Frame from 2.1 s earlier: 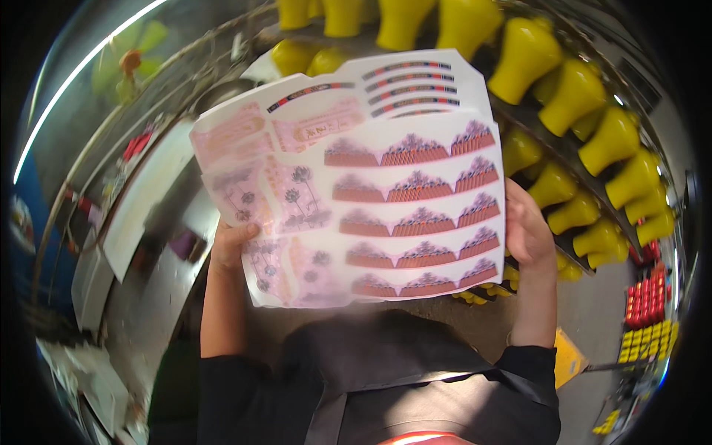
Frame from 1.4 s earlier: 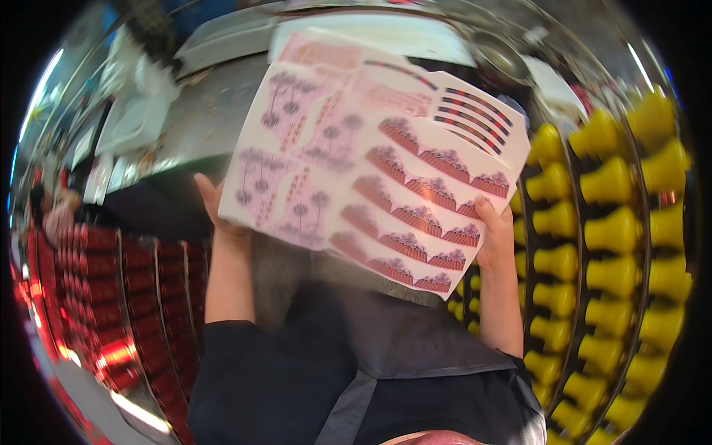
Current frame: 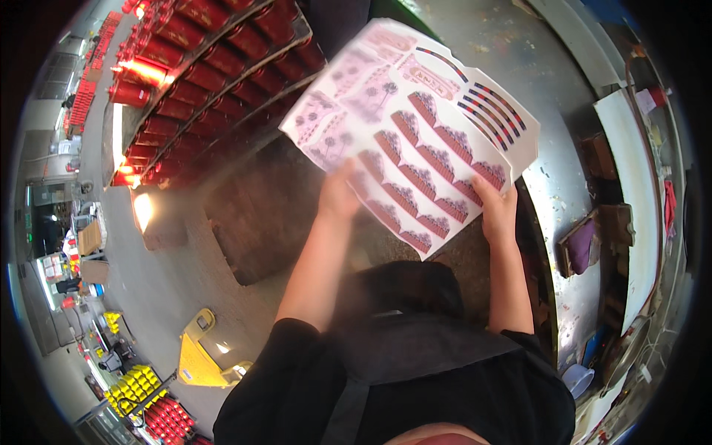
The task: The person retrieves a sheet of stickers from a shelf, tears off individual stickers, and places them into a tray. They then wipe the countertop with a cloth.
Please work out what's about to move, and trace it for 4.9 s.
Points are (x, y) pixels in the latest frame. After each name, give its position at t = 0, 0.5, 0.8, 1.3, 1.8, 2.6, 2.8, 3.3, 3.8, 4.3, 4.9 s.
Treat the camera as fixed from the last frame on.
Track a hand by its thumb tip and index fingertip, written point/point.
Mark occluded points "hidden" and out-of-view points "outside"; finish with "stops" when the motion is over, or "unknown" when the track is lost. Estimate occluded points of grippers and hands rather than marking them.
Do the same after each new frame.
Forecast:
stack of printed decal sheets: (409, 136) (381, 135) (367, 140) (350, 134) (310, 139) (322, 157) (325, 170) (325, 171) (306, 135) (299, 120) (332, 114)
decal sheet with roof patterns: hidden hidden hidden hidden hidden hidden hidden hidden (315, 188) (323, 173) (327, 175)
left hand: (352, 161)/(357, 145) (340, 176)/(350, 157) (346, 158)/(355, 143) (330, 180)/(330, 157) (320, 186)/(318, 163) (311, 190)/(314, 167) (308, 191)/(308, 167) (306, 192)/(305, 168) (303, 193)/(307, 169) (308, 193)/(310, 168) (320, 191)/(325, 167)
right hand: (476, 181)/(481, 161) (441, 173)/(442, 164) (420, 175)/(410, 152) (403, 144)/(420, 114) (394, 134)/(395, 113) (392, 141)/(395, 118) (390, 141)/(394, 114) (396, 153)/(397, 139) (382, 205)/(372, 204) (389, 186)/(384, 185) (392, 193)/(401, 186)

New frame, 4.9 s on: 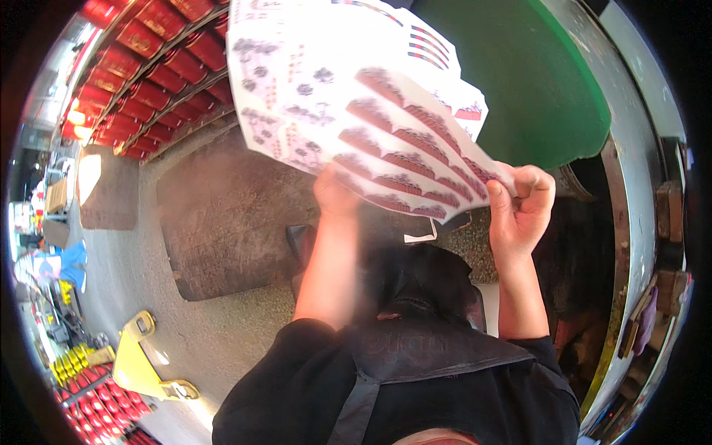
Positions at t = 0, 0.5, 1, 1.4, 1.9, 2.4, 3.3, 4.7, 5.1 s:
stack of printed decal sheets: (384, 50) (398, 105) (398, 40) (404, 200) (375, 188) (386, 117) (392, 112) (391, 121) (396, 125)
decal sheet with roof patterns: (362, 133) (331, 149) (375, 151) (424, 110) (432, 98) (566, 55) (623, 103) (652, 149) (652, 149)
left hand: (334, 168)/(347, 133) (345, 163)/(362, 144) (340, 164)/(362, 139) (352, 166)/(368, 144) (333, 164)/(351, 134) (332, 168)/(350, 136) (328, 170)/(356, 135) (315, 171)/(350, 129) (313, 171)/(348, 129)
right hand: (493, 184)/(514, 173) (448, 236)/(445, 223) (449, 209)/(446, 192) (523, 120)/(534, 108) (551, 121)/(553, 103) (640, 130)/(641, 119) (643, 147)/(657, 129) (522, 129)/(549, 101) (529, 148)/(560, 115)

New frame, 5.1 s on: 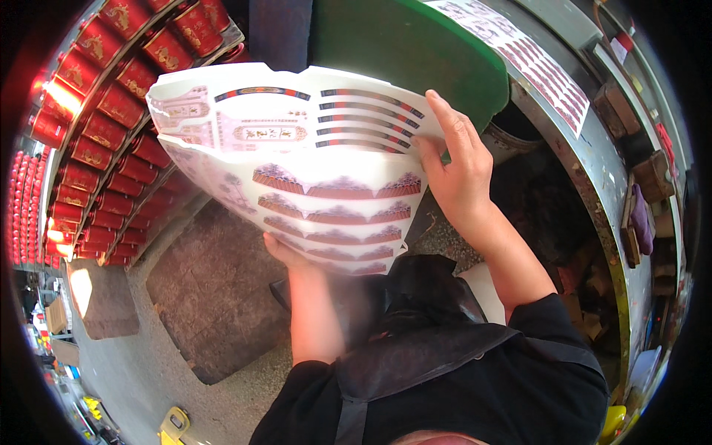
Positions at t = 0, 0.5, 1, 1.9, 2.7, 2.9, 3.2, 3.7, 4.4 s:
stack of printed decal sheets: (306, 172) (312, 190) (318, 208) (315, 211) (324, 229) (322, 228) (341, 212) (318, 216) (311, 182)
large decal sheet with striped arcs and labels: hidden (327, 131) (333, 137) (312, 140) (318, 132) (307, 140) (329, 103) (386, 68) (402, 51)
left hand: (261, 234)/(281, 187) (261, 234)/(280, 186) (263, 233)/(281, 188) (271, 231)/(299, 181) (271, 217)/(311, 167) (273, 215)/(309, 168) (292, 226)/(317, 191) (281, 234)/(307, 188) (282, 232)/(300, 193)
right hand: (426, 137)/(432, 94) (452, 133)/(439, 117) (467, 127)/(452, 118) (426, 132)/(439, 132) (497, 98)/(496, 82) (459, 166)/(441, 104) (516, 38)/(506, 27) (566, 17)/(566, 21) (563, 43)/(559, 45)

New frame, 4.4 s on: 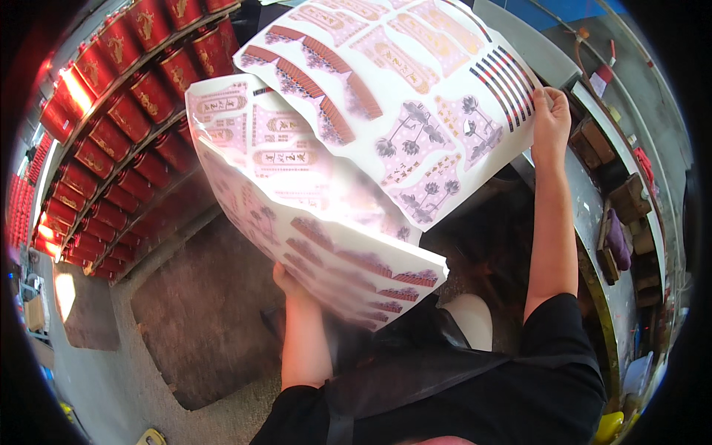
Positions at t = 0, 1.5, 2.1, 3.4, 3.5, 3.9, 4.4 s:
stack of printed decal sheets: (306, 217) (309, 192) stops
large decal sheet with striped arcs and labels: (395, 100) (471, 112) (486, 111) (514, 63) (507, 55) (516, 48) (509, 108)
left hand: (276, 261)/(294, 227) (263, 260)/(281, 231) stops
right hand: (538, 88)/(536, 90) (567, 121)/(566, 121) (577, 121)/(577, 120) (590, 68)/(587, 61) (590, 61)/(588, 53) (599, 78)/(597, 70) (583, 143)/(578, 126)

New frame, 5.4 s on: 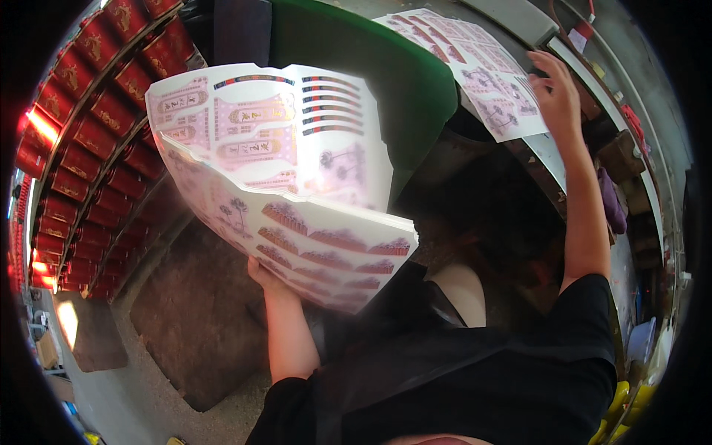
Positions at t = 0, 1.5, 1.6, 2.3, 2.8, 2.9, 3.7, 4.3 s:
stack of printed decal sheets: (284, 184) (283, 182) (284, 183) (291, 199) (294, 185) (286, 191) (239, 316) (246, 321)
large decal sheet with striped arcs and labels: (478, 67) (478, 67) (478, 67) (478, 67) (478, 67) (478, 67) (488, 57) (458, 33)
left hand: (249, 259)/(261, 223) (240, 255)/(253, 221) (240, 255)/(253, 221) (247, 260)/(252, 223) (238, 259)/(249, 224) (238, 263)/(249, 224) (240, 264)/(236, 263) (245, 266)/(241, 260)
right hand: (531, 76)/(531, 52) (382, 184)/(362, 177) (383, 184)/(363, 179) (381, 205)/(397, 148) (359, 217)/(354, 191) (359, 237)/(351, 207) (529, 96)/(527, 88) (529, 81)/(524, 69)

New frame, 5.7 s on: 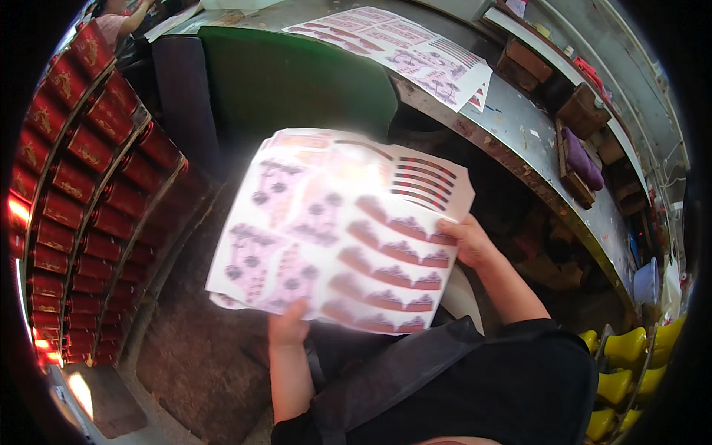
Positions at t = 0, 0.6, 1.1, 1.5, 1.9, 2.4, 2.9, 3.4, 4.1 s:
stack of printed decal sheets: (339, 234) (457, 238) (475, 211) (450, 184) (429, 155) (412, 149) (422, 161) hidden hidden
left hand: (301, 304)/(292, 270) (424, 244)/(419, 224) (456, 212)/(440, 177) (428, 160)/(413, 126) (409, 128)/(397, 115) (393, 195)/(393, 187) (343, 189)/(346, 184) (350, 304)/(351, 295) (405, 326)/(408, 343)
right hand: (440, 225)/(431, 210) (501, 260)/(500, 250) (524, 229)/(522, 220) (509, 178)/(497, 171) (482, 127)/(474, 126) (470, 119)/(468, 121) (457, 149)/(461, 151) (442, 283)/(442, 274) (525, 339)/(519, 340)

